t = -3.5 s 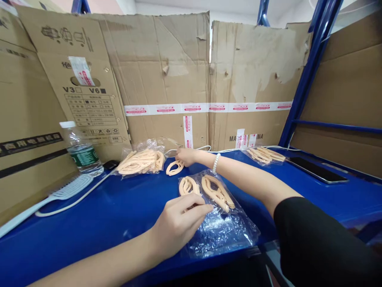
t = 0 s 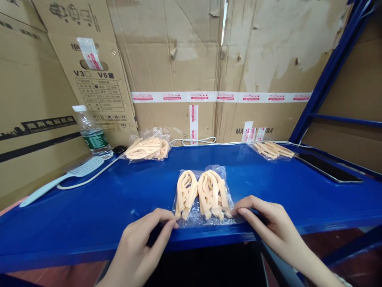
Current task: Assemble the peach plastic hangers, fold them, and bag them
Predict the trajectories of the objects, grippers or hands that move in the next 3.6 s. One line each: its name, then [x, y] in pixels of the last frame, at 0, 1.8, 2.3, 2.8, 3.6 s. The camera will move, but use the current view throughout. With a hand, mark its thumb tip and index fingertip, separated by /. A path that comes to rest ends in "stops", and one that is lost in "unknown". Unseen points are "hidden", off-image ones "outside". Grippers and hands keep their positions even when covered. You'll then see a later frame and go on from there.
clear plastic bag of peach hangers: [202, 196] [206, 188] [206, 181] [199, 174] [203, 178]
left hand: [173, 220]/[176, 225] [236, 243]/[234, 229] [243, 186]/[239, 184] [238, 180]/[232, 180] [188, 167]/[186, 162]
right hand: [242, 211]/[237, 218] [215, 169]/[216, 175] [193, 172]/[190, 171] [193, 156]/[185, 159] [219, 166]/[221, 163]

